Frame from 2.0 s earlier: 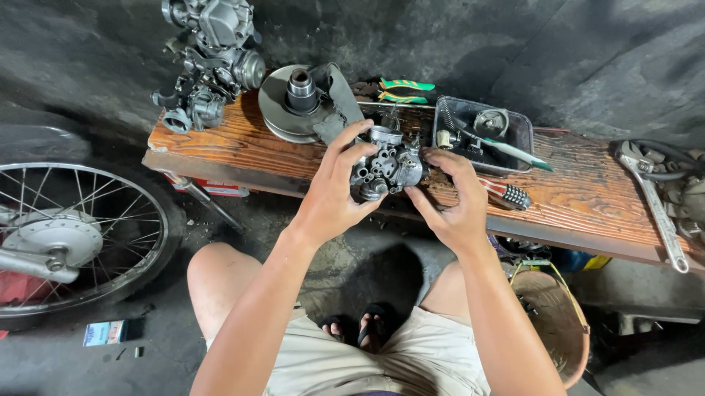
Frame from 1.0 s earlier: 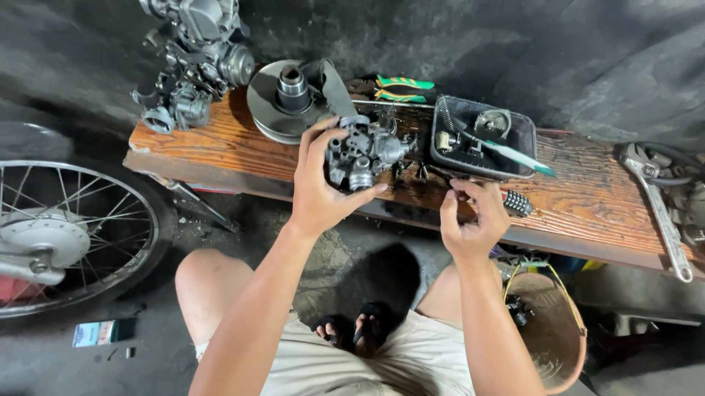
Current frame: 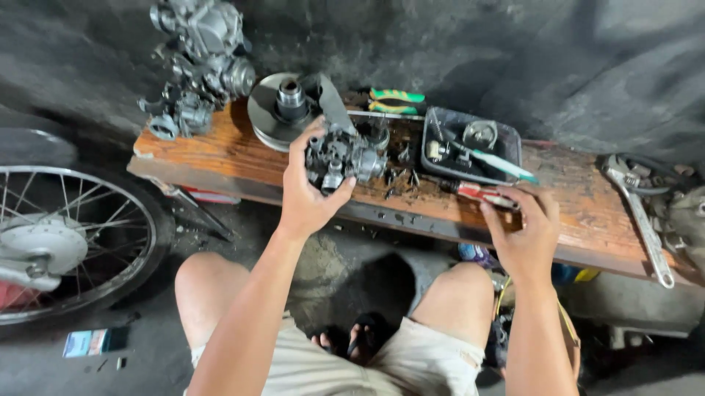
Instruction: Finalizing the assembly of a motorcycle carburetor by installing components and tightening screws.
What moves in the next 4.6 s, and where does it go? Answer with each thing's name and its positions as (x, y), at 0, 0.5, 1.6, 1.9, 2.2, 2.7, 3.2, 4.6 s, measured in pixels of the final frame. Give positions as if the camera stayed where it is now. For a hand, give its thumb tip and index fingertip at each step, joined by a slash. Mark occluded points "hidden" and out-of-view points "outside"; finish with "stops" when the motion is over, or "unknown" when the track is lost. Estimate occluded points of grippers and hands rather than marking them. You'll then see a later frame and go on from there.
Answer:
small grey metal carburetor body: (342, 161) (351, 161) (354, 169) stops
screwdriver with stars-and-stripes handle: (476, 192) (477, 197) (425, 225) (420, 225) stops
left hand: (353, 174)/(323, 131) (359, 181)/(338, 135) (359, 188)/(345, 137) (358, 189)/(345, 140) (361, 192)/(347, 140) (365, 189)/(347, 143) (361, 199)/(348, 142) (362, 197)/(348, 143)
right hand: (488, 199)/(502, 187) (483, 208)/(496, 194) (434, 235)/(443, 223) (432, 237)/(439, 224) (424, 245)/(442, 229) (427, 245)/(439, 226) (437, 232)/(429, 224) (426, 252)/(458, 223)

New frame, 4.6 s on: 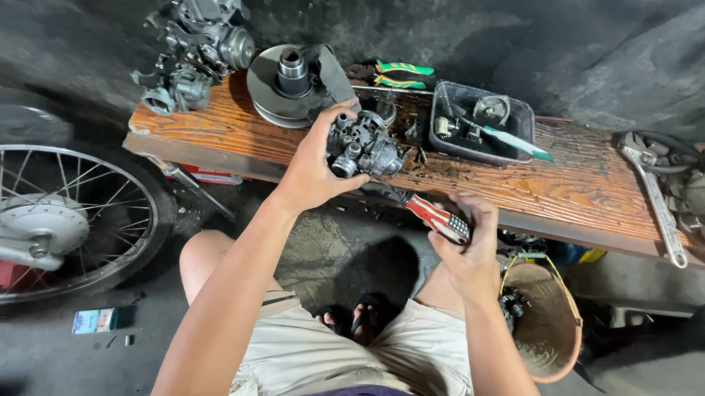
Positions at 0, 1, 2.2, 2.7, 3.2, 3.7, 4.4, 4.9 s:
screwdriver with stars-and-stripes handle: (425, 210) (437, 197) (440, 194) (438, 193) (439, 193) (441, 194) (448, 179) (445, 186)
right hand: (434, 233)/(468, 204) (444, 212)/(475, 184) (451, 207)/(482, 180) (454, 199)/(477, 178) (460, 200)/(473, 182) (474, 192)/(473, 178) (459, 184)/(481, 160) (470, 188)/(474, 169)

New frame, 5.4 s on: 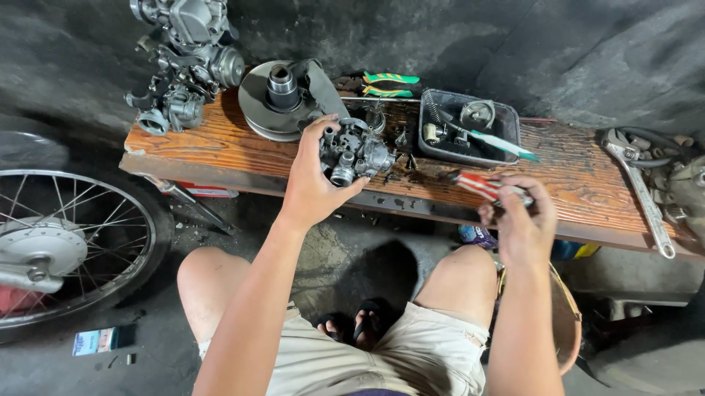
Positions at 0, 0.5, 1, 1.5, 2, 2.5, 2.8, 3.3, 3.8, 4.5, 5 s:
small grey metal carburetor body: (355, 152) (356, 152) (357, 151) (356, 151) (354, 151) (356, 151) (355, 151) (354, 151) (353, 151) (350, 156) (384, 172)
left hand: (366, 174)/(338, 125) (367, 174)/(339, 125) (367, 175)/(340, 124) (364, 175)/(339, 122) (360, 178)/(338, 122) (361, 178)/(339, 121) (359, 178)/(339, 122) (361, 178)/(338, 123) (359, 176)/(337, 122) (362, 176)/(330, 131) (386, 199)/(358, 123)
right hand: (505, 191)/(505, 184) (480, 187)/(494, 177) (481, 181)/(499, 176) (386, 190)/(386, 183) (381, 178)/(380, 180) (373, 178)/(375, 180) (372, 177)/(372, 178) (373, 177)/(373, 179) (378, 177)/(382, 178) (429, 167)/(425, 154) (384, 184)/(395, 162)

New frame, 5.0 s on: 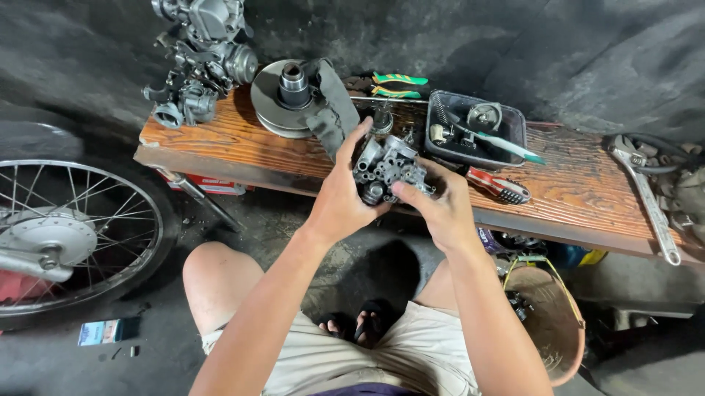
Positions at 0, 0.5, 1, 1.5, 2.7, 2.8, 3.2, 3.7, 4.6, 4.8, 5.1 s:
small grey metal carburetor body: (389, 169) (401, 155) (388, 155) (374, 161) (373, 158) (372, 158) (367, 155) (345, 148) (350, 156) stops
screwdriver with stars-and-stripes handle: (486, 183) (486, 183) (486, 183) (486, 183) (487, 194) (469, 205) (439, 214) (446, 203) (420, 207) (429, 205) (475, 186)
grey cloth rag: (333, 110) (333, 110) (313, 94) (305, 107) stops
left hand: (391, 196)/(365, 121) (344, 178)/(336, 168) (321, 118)/(302, 69) (387, 197)/(359, 122) (397, 187)/(357, 123) (397, 187)/(357, 123) (390, 185)/(349, 124) (360, 165)/(337, 126) (382, 187)/(333, 125) stops
right hand: (389, 182)/(400, 161) (405, 171)/(425, 148) (385, 181)/(409, 153) (362, 187)/(388, 144) (485, 202)/(497, 188) (472, 217)/(482, 204) (446, 225)/(452, 214) (458, 208)/(458, 208) (430, 215)/(430, 214) (438, 211)/(440, 209) (474, 193)/(484, 183)

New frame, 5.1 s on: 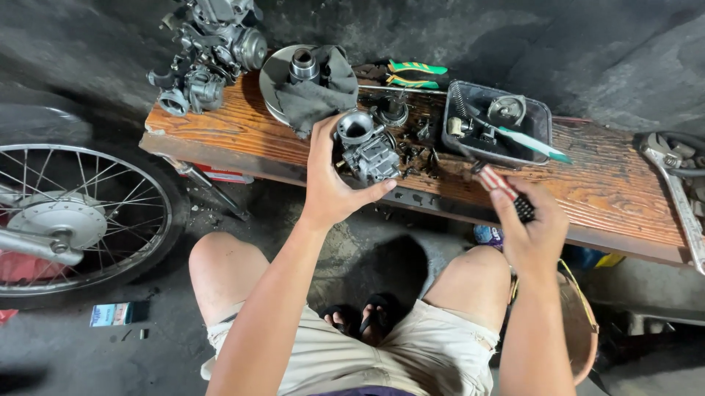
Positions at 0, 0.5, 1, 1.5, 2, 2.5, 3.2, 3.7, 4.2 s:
screwdriver with stars-and-stripes handle: (495, 184) (501, 181) (501, 180) (494, 205) (440, 213) (440, 212) (442, 210) (440, 209) (440, 201)
left hand: (396, 184)/(350, 113) (389, 171)/(359, 115) (366, 166)/(356, 124) (400, 168)/(352, 106) (408, 178)/(357, 116) (409, 176)/(354, 116) (409, 172)/(353, 116) (412, 172)/(353, 117) (407, 163)/(348, 110)
right hand: (494, 191)/(505, 181) (504, 189)/(513, 176) (500, 191)/(514, 175) (494, 219)/(509, 202) (449, 224)/(457, 212) (448, 222)/(456, 211) (438, 228)/(453, 207) (439, 228)/(452, 211) (443, 218)/(464, 199)

